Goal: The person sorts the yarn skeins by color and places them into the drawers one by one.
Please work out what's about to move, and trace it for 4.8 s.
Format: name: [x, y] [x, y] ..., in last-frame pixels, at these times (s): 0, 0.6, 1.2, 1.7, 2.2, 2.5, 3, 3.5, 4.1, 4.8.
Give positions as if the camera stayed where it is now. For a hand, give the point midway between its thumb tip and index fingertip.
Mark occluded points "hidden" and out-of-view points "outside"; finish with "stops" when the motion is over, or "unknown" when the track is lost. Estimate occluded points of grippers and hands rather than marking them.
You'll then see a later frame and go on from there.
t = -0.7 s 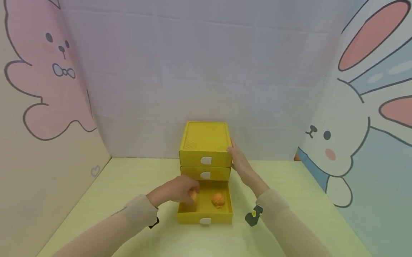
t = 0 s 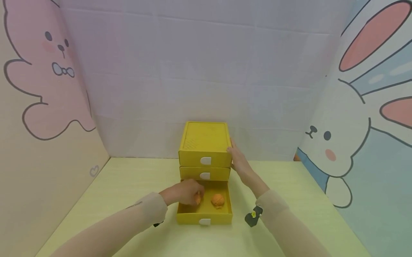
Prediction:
orange yarn skein: [218, 201] [218, 201] [218, 201] [218, 201] [218, 201] [218, 201] [218, 201] [218, 201] [217, 194] [217, 185]
small orange yarn skein: [197, 198] [199, 199] [197, 201] [197, 201] [197, 201] [197, 201] [197, 201] [197, 201] [197, 195] [197, 185]
yellow drawer with white handle: [205, 211] [205, 211] [205, 211] [205, 211] [205, 211] [205, 211] [205, 211] [205, 210] [205, 205] [205, 195]
left hand: [197, 200] [199, 199] [200, 196] [203, 209] [204, 225] [206, 229] [207, 225] [205, 224] [205, 216] [205, 202]

